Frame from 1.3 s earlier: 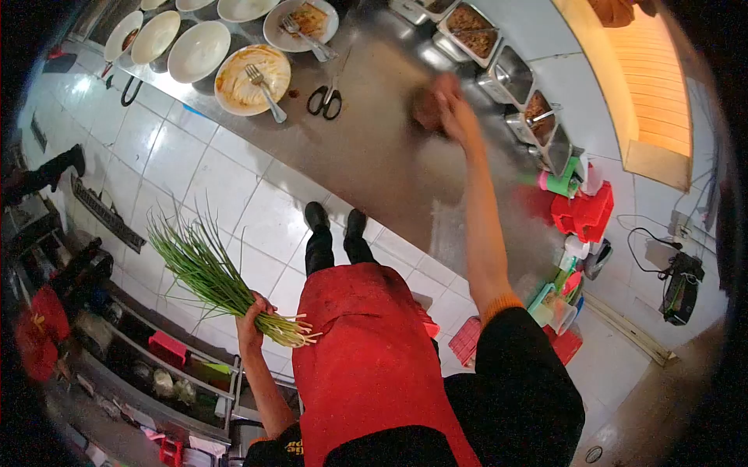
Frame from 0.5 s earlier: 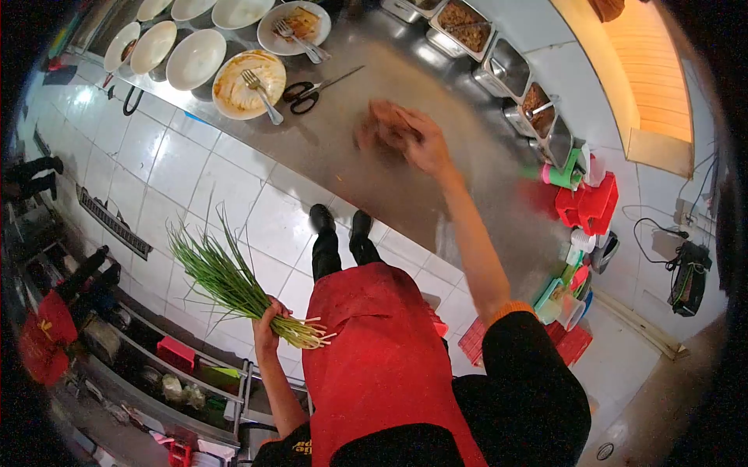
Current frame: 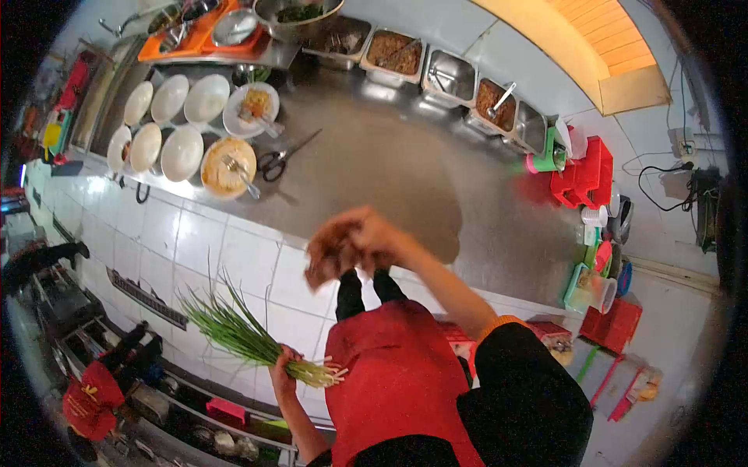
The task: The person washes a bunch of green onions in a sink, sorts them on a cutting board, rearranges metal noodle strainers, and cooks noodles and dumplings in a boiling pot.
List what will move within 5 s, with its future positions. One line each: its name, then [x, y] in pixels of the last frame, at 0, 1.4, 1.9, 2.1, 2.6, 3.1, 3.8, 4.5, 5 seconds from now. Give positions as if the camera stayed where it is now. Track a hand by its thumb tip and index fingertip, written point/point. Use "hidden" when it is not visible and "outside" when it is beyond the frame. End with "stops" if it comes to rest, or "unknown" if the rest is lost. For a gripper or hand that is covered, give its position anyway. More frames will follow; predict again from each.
bunch of green onions: [259, 343] [229, 387] [150, 371] [166, 343] [125, 322] [68, 271] [40, 255] [25, 234] [19, 223]
brown cleaning cloth: [337, 251] [399, 125] [399, 125] hidden hidden hidden hidden hidden hidden
left hand: [287, 349]/[287, 351] [234, 376]/[236, 376] [164, 375]/[167, 377] [173, 358]/[177, 358] [130, 327]/[134, 328] [69, 274]/[72, 277] [39, 253]/[41, 253] [25, 232]/[27, 234] [18, 223]/[19, 222]
right hand: [353, 228]/[329, 225] [340, 199]/[332, 186] [181, 294]/[184, 286] [197, 234]/[206, 230] [123, 202]/[126, 199] [84, 186]/[87, 183] [40, 187]/[42, 187] [39, 174]/[41, 174] [21, 183]/[22, 183]

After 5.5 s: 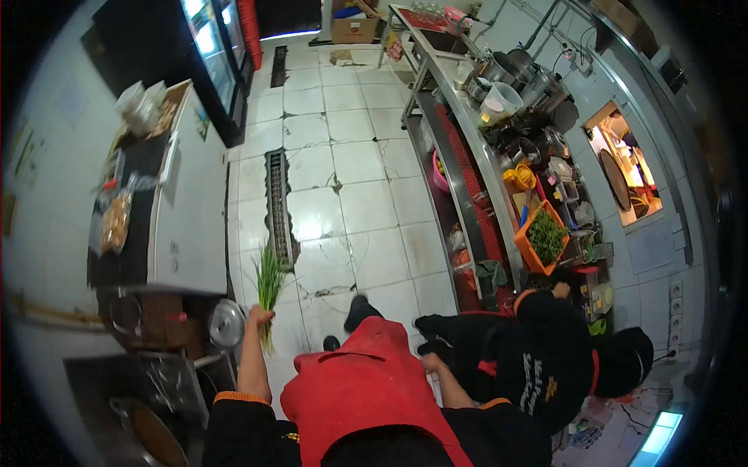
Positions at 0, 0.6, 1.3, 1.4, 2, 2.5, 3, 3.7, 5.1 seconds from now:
bunch of green onions: [268, 292] [291, 185] [363, 37] [378, 25] [449, 28] [458, 44] [455, 43] [458, 35] [462, 39]
left hand: [275, 312]/[271, 315] [295, 199]/[294, 203] [361, 41]/[357, 42] [378, 29]/[375, 29] [449, 30]/[449, 31] [458, 42]/[460, 47] [453, 41]/[453, 45] [458, 32]/[463, 38] [466, 38]/[466, 42]
right hand: [414, 360]/[414, 363] [404, 142]/[405, 147] [455, 26]/[456, 26] [463, 19]/[464, 19] [471, 16]/[473, 14] [474, 15]/[477, 15] [453, 34]/[455, 35] [452, 33]/[457, 38] [454, 36]/[459, 42]

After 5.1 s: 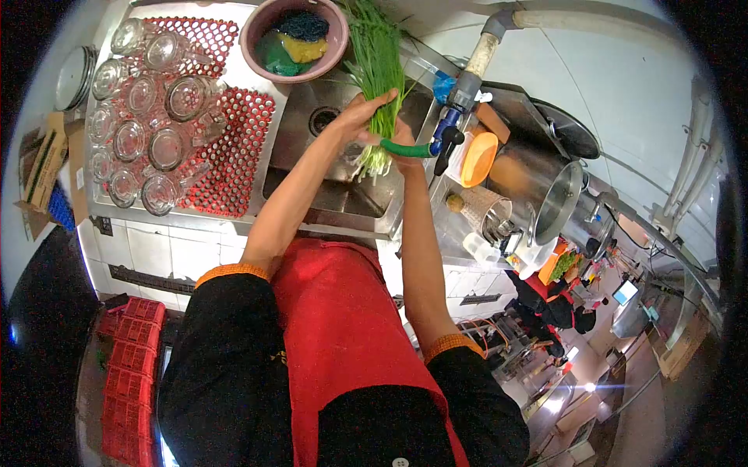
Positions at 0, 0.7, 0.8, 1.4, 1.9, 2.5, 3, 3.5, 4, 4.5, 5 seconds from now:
bunch of green onions: [381, 99] [365, 116] [363, 119] [349, 133] [353, 127] [375, 131] [372, 129] [369, 120] [351, 136] [311, 180] [312, 179]
black faucet valve handle: [446, 145] [446, 145] [446, 145] [446, 145] [446, 145] [446, 145] [446, 145] [446, 145] [446, 145] [466, 134] [467, 138]
left hand: [394, 89]/[396, 95] [371, 131]/[374, 124] [371, 147]/[368, 134] [339, 162]/[341, 141] [339, 155]/[341, 136] [375, 125]/[389, 122] [363, 116]/[370, 116] [369, 104]/[386, 111] [373, 142]/[370, 137] [339, 181]/[342, 168] [347, 152]/[345, 158]
right hand: [362, 131]/[375, 110] [368, 135]/[367, 129] [372, 131]/[371, 124] [366, 132]/[367, 125] [362, 144]/[361, 140] [381, 144]/[379, 136] [371, 145]/[371, 135] [382, 154]/[404, 134] [433, 163]/[472, 132] [480, 157]/[481, 135] [413, 268]/[416, 257]

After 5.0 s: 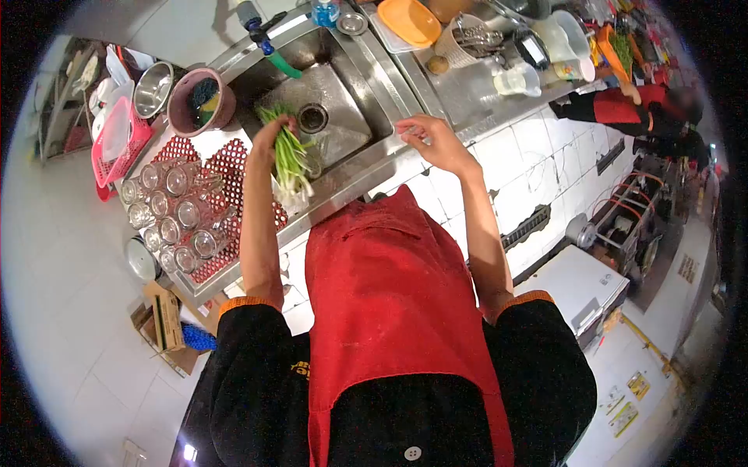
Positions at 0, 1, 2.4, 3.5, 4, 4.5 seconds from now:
bunch of green onions: [286, 152] [305, 157] [303, 169] [300, 126] [303, 126] [306, 125]
left hand: [290, 115]/[289, 119] [313, 125]/[310, 129] [301, 129]/[322, 130] [317, 108]/[314, 115] [312, 114]/[312, 120] [323, 122]/[320, 124]
right hand: [405, 133]/[399, 122] [493, 244]/[489, 233] [320, 142]/[320, 140] [398, 211]/[396, 205] [411, 222]/[412, 215] [429, 245]/[430, 237]

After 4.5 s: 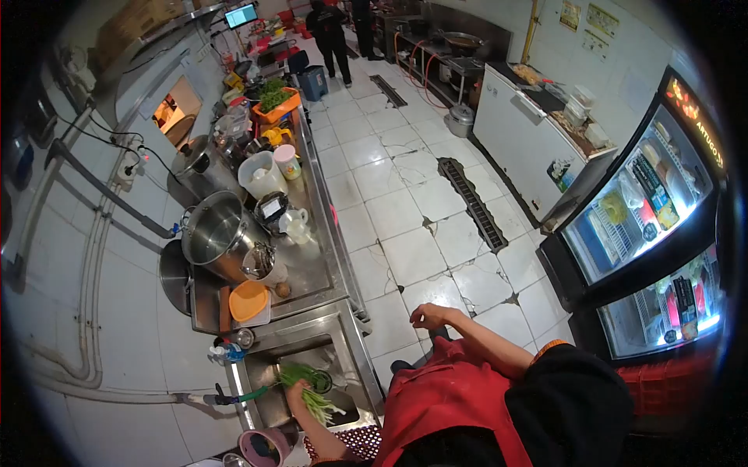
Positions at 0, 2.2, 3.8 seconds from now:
bunch of green onions: [306, 392] [406, 108] [339, 56]
left hand: [307, 381]/[309, 382] [410, 108]/[407, 111] [343, 55]/[343, 56]
right hand: [415, 325]/[411, 321] [471, 123]/[475, 127] [375, 45]/[375, 47]

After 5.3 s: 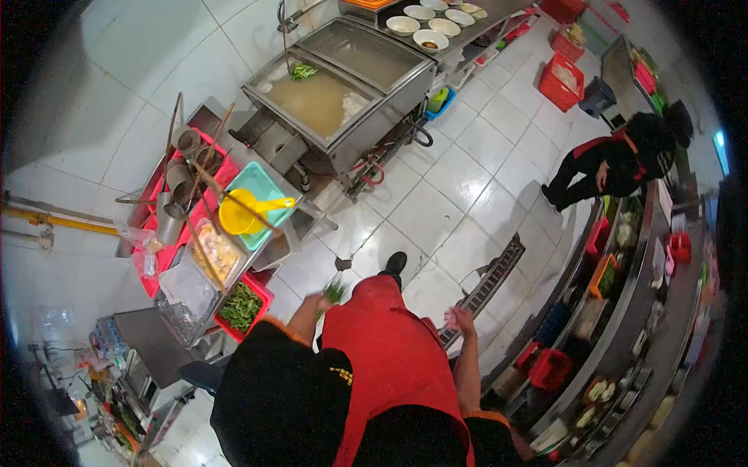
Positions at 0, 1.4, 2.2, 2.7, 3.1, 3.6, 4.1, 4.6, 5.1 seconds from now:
bunch of green onions: [330, 297] [500, 77] [521, 69] [505, 50] [494, 62] [490, 60] [490, 53] [489, 59] [492, 45]
left hand: [330, 310]/[326, 306] [504, 81]/[501, 85] [532, 71]/[529, 79] [516, 54]/[511, 58] [501, 64]/[497, 68] [495, 59]/[491, 65] [496, 54]/[491, 58] [492, 56]/[488, 63] [495, 43]/[494, 51]
right hand: [455, 303]/[451, 303] [555, 98]/[553, 102] [542, 63]/[541, 66] [528, 41]/[528, 45] [540, 47]/[540, 51] [536, 44]/[537, 48] stops

